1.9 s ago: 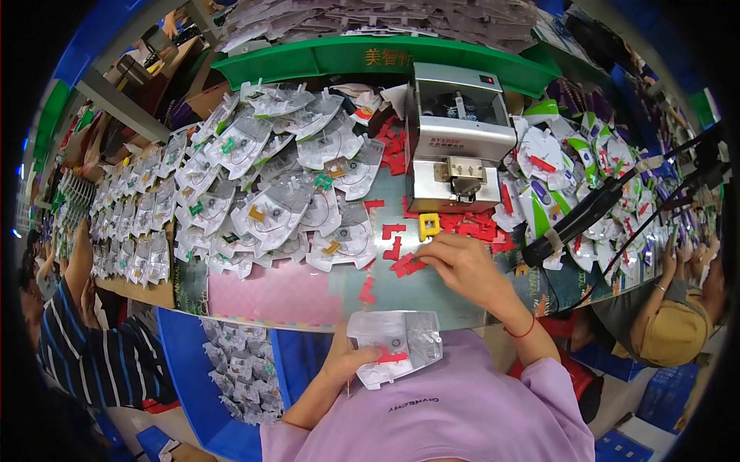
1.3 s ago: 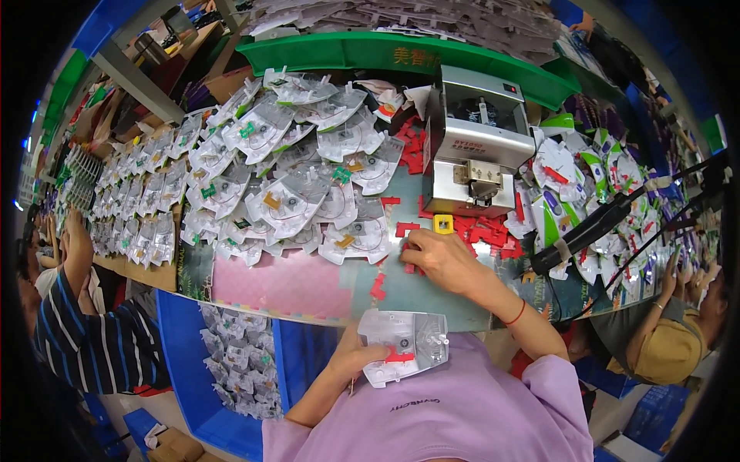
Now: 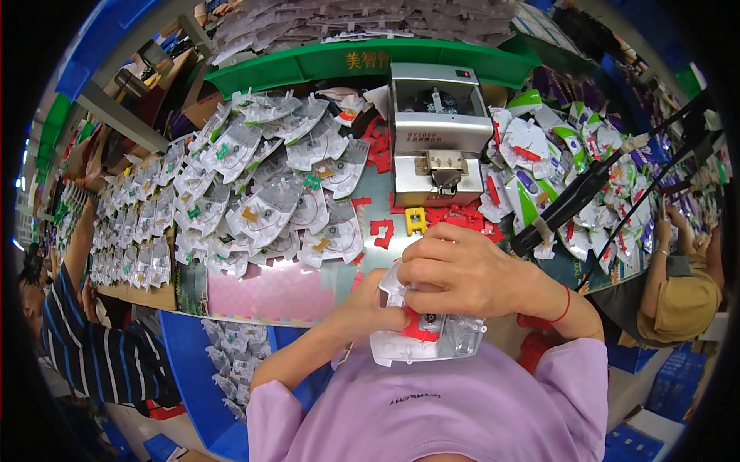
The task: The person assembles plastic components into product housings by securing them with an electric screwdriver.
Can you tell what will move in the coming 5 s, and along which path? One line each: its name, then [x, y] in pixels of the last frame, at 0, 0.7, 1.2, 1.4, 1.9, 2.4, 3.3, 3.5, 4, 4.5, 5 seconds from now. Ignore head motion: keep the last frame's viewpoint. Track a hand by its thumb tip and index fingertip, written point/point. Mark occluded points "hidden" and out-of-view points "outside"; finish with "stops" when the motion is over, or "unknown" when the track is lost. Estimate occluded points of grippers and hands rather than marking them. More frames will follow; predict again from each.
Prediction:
clear and white plastic housing with red insert: [425, 327] [423, 302] [418, 295] [417, 293] [422, 291] [422, 291] [448, 333] [454, 342] [458, 364] [463, 360] [438, 346]
red plastic clip: [416, 328] [412, 314] [409, 306] [409, 303] [414, 302] [414, 302] [440, 344] [446, 355] [448, 375] [453, 372] [427, 356]
stack of white cover plates: hidden hidden hidden hidden hidden hidden [479, 23] [419, 99] [425, 255] [409, 247] [401, 242]
left hand: [406, 321]/[420, 302] [402, 303]/[409, 276] [396, 302]/[400, 268] [397, 296]/[390, 258] [400, 298]/[399, 267] [394, 297]/[395, 270] [429, 331]/[437, 308] [438, 344]/[452, 321] [440, 363]/[460, 343] [449, 359]/[459, 335] [421, 346]/[428, 316]
right hand: [428, 306]/[423, 296] [442, 139]/[428, 130] [503, 39]/[496, 0] [498, 50]/[473, 9] [495, 37]/[466, 8] [475, 16]/[445, 3] [489, 31]/[451, 4] [443, 104]/[387, 101] [449, 273]/[414, 289] [443, 271]/[409, 279] [417, 292]/[398, 262]

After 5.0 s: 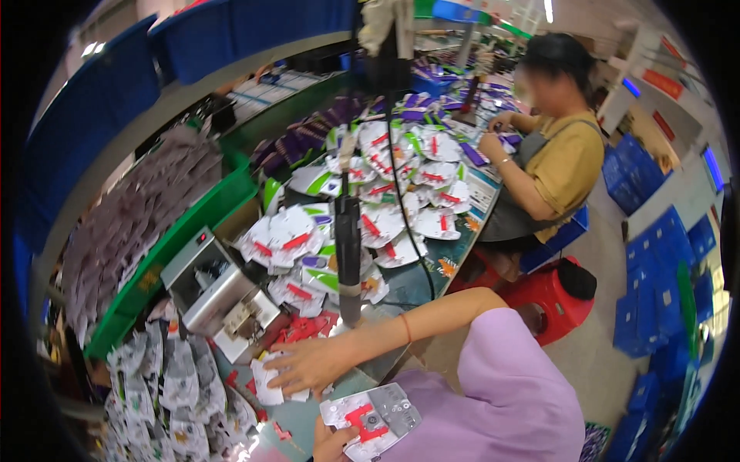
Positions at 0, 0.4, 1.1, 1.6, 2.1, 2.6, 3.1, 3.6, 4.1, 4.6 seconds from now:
clear and white plastic housing with red insert: [371, 420] [363, 417] [354, 409] [295, 377] [300, 370] [311, 370] [316, 368] [317, 370] [315, 391] [318, 391]
red plastic clip: [370, 433] [363, 431] [356, 421] [306, 385] [315, 377] [325, 377] [331, 375] [331, 378] [328, 397] [327, 396]
white plastic cover plate: hidden hidden [301, 324] [332, 330] [324, 345] [336, 338] [340, 335] [341, 338] [328, 370] [323, 369]
left hand: [355, 433]/[345, 407] [350, 431]/[341, 405] [339, 419]/[328, 397] [292, 390]/[281, 371] [299, 380]/[290, 358] [305, 376]/[297, 360] [313, 375]/[305, 358] [313, 374]/[312, 361] [314, 396]/[308, 375] [321, 401]/[301, 371]
right hand: [321, 399]/[286, 393] [290, 406]/[276, 399] [316, 311]/[303, 300] [335, 313]/[326, 303] [332, 327]/[323, 319] [341, 322]/[335, 314] [348, 323]/[342, 315] [352, 322]/[347, 312] [349, 354]/[325, 344] [354, 400]/[298, 358]

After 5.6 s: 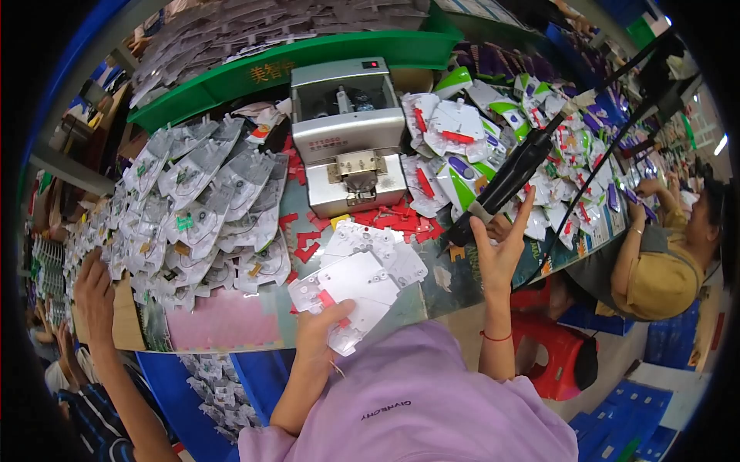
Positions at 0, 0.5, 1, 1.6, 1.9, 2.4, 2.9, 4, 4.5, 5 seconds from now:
clear and white plastic housing with red insert: [342, 300] [345, 287] [332, 273] [341, 274] [342, 283] [360, 291] [369, 289] [365, 287] [346, 281] [347, 278]
white plastic cover plate: [361, 291] [361, 273] [346, 259] [355, 259] [358, 269] [377, 282] [386, 280] [384, 277] [360, 268] [363, 260]
black electric screwdriver: [506, 182] [479, 146] [438, 113] [425, 172] [469, 231] [456, 164] [405, 122] [442, 178] [408, 109] [446, 234]
left hand: [348, 305]/[337, 276] [353, 291]/[342, 269] [342, 276]/[331, 258] [351, 277]/[341, 258] [353, 285]/[347, 264] [369, 299]/[361, 271] [376, 297]/[373, 271] [378, 296]/[375, 275] [354, 285]/[351, 268] [358, 280]/[353, 260]
right hand: [478, 223]/[530, 194] [439, 196]/[436, 182] [355, 162]/[363, 152] [361, 240]/[372, 232] [370, 281]/[383, 268] [366, 201]/[376, 190] [355, 205]/[362, 198] [363, 227]/[380, 224] [349, 182]/[360, 180] [373, 309]/[383, 292]

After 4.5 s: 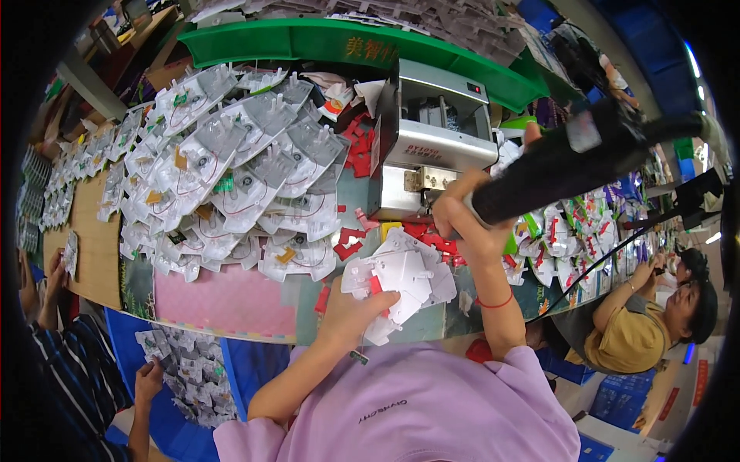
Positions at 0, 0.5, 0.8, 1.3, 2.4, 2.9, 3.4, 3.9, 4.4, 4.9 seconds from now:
clear and white plastic housing with red insert: [385, 289] [393, 288] [387, 282] [375, 284] [390, 278] [410, 283] [433, 271] [595, 182] hidden hidden
white plastic cover plate: [404, 280] [415, 274] [408, 274] [395, 274] [412, 265] [432, 273] [455, 270] [602, 187] hidden hidden
black electric screwdriver: [549, 170] [575, 317] [638, 330] [646, 159] [592, 282] [606, 356] [616, 317] [541, 270] [555, 267] [585, 305]
left hand: [396, 295]/[391, 276] [408, 293]/[401, 270] [401, 288]/[388, 261] [386, 291]/[373, 262] [404, 285]/[393, 260] [422, 293]/[418, 273] [447, 283]/[439, 253] [593, 202]/[595, 187] [526, 222]/[530, 198] [306, 258]/[312, 240]
right hand: [445, 200]/[456, 202] [460, 334]/[469, 319] [505, 283]/[512, 274] [544, 121]/[549, 122] [460, 319]/[468, 309] [458, 354]/[581, 305] [532, 322]/[524, 317] [479, 279]/[489, 273] [492, 269]/[505, 257] [550, 284]/[605, 282]

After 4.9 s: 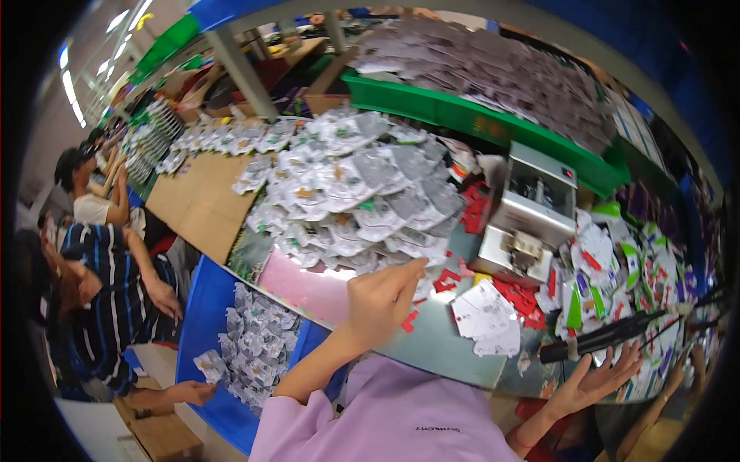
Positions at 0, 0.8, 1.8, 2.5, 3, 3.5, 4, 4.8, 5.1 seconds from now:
clear and white housing with dangling circuit board: hidden [353, 181] [515, 308] [513, 294] [513, 292] [516, 307] [493, 319] [413, 288] [383, 281]
left hand: [413, 279]/[422, 266] [341, 215]/[339, 207] [479, 345]/[472, 319] [507, 351]/[516, 330] [522, 344]/[518, 291] [512, 346]/[494, 291] [485, 352]/[490, 344] [411, 320]/[425, 301] [385, 313]/[394, 286]
right hand: [597, 354]/[644, 359] [548, 320]/[576, 296] [542, 314]/[560, 272] [542, 291]/[546, 254] [538, 304]/[540, 286] [521, 323]/[524, 306] [466, 401]/[478, 391] [541, 345]/[541, 333] [516, 342]/[524, 319]

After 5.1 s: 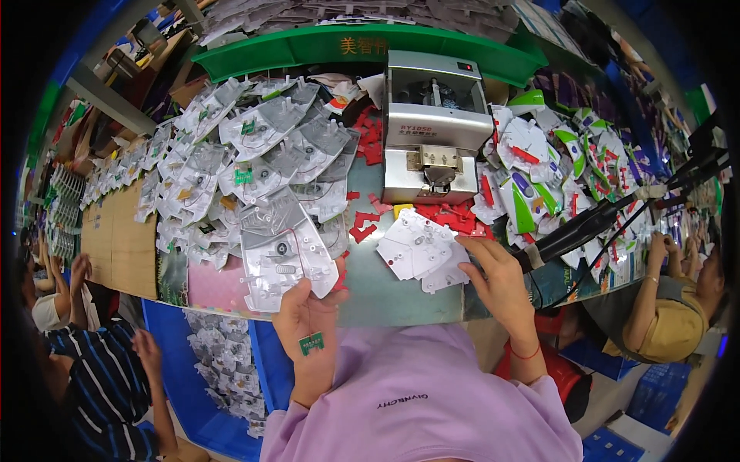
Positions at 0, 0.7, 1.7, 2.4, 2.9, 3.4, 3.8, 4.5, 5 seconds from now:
stack of white cover plates: [423, 249] [410, 250] [401, 268] [401, 268] [401, 268] hidden hidden hidden hidden
clear and white housing with dangling circuit board: [284, 251] [270, 247] [284, 255] [335, 220] [345, 216] [342, 215] [360, 215] [375, 245] [383, 268]
left hand: [298, 286]/[299, 252] [284, 290]/[286, 257] [310, 330]/[314, 286] [357, 252]/[351, 220] [366, 249]/[358, 217] [360, 247]/[356, 218] [375, 250]/[366, 218] [394, 280]/[386, 250] [393, 307]/[382, 270]
right hand: [466, 266]/[465, 238] [433, 254]/[436, 224] [469, 241]/[464, 229] [475, 246]/[466, 227] [471, 249]/[467, 229] [470, 246]/[464, 251] [468, 245]/[460, 232] [471, 252]/[465, 240] [471, 262]/[471, 254]

